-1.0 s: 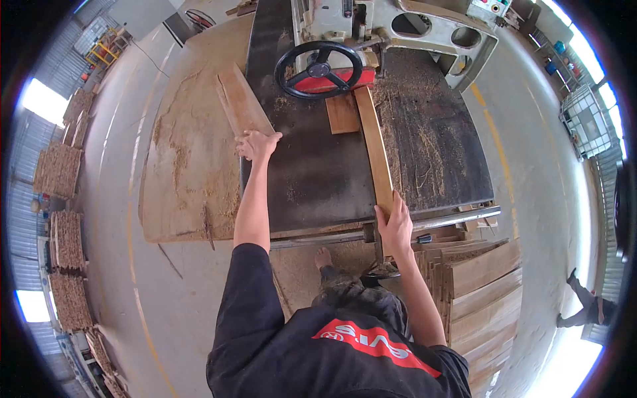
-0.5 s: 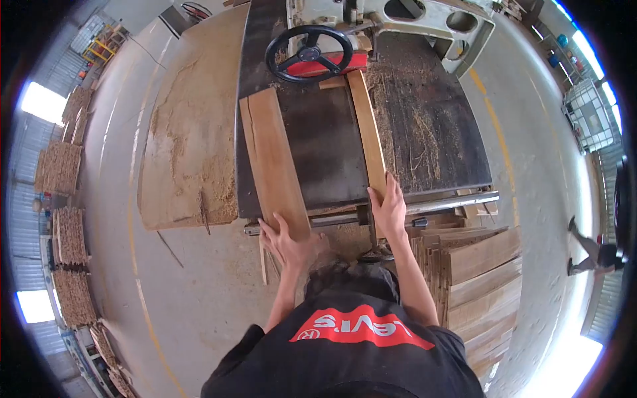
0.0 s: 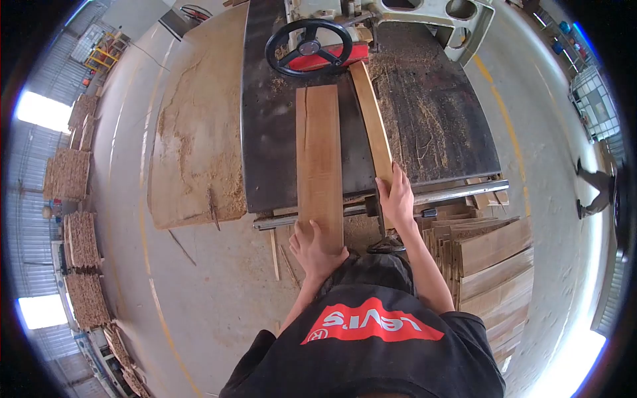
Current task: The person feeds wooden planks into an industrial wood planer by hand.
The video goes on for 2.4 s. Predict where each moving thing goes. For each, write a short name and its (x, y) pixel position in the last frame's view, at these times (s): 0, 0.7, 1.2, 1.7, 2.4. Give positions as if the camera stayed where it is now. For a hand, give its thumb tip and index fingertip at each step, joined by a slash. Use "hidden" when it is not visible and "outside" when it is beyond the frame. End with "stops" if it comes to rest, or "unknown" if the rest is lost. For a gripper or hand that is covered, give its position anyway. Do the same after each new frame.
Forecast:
wide wooden plank: (320, 164) (347, 143) (339, 112) (335, 97) (332, 80)
left hand: (342, 247)/(314, 218) (362, 227)/(349, 193) (352, 167)/(337, 137) (355, 142)/(336, 115) (359, 161)/(356, 144)

